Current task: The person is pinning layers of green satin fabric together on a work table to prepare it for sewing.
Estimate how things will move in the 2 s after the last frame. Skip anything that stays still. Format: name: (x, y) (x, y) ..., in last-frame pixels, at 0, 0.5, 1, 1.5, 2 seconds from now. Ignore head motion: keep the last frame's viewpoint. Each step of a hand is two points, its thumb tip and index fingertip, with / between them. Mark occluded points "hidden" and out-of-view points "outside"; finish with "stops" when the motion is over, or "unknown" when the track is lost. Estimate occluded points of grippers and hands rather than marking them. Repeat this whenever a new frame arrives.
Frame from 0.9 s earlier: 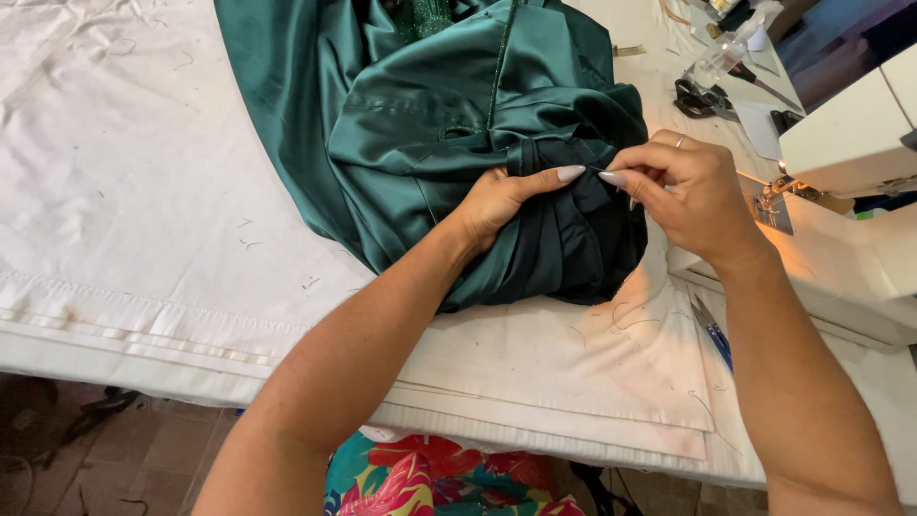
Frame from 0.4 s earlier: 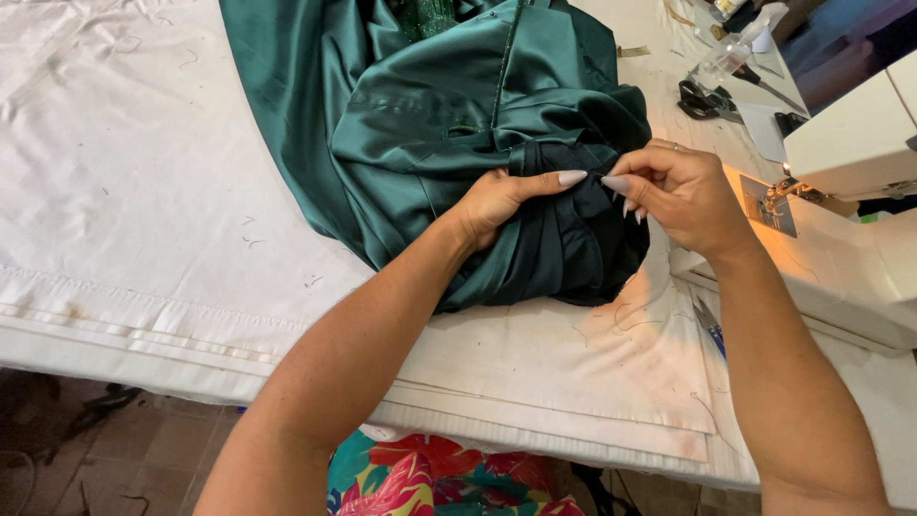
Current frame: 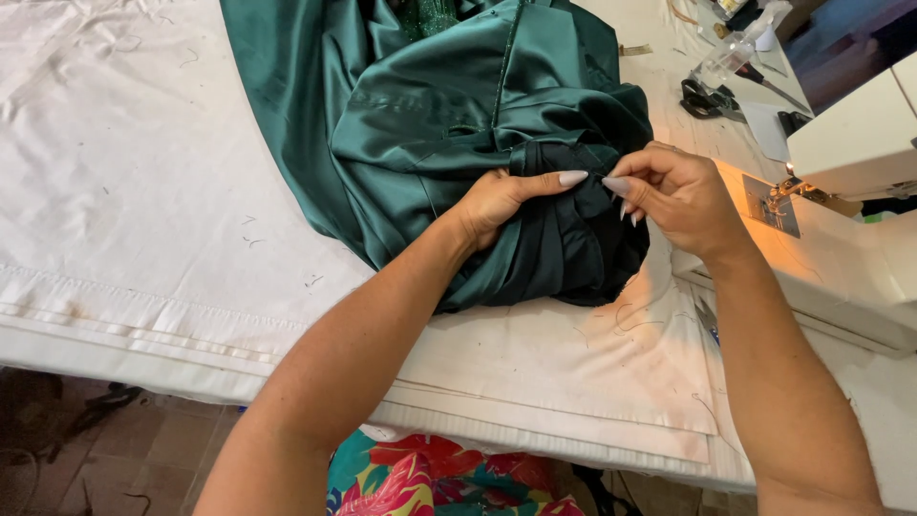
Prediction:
right hand: (614, 181)/(612, 177) (605, 179)/(604, 177) (608, 184)/(605, 184) (618, 181)/(616, 150) (611, 191)/(613, 129)

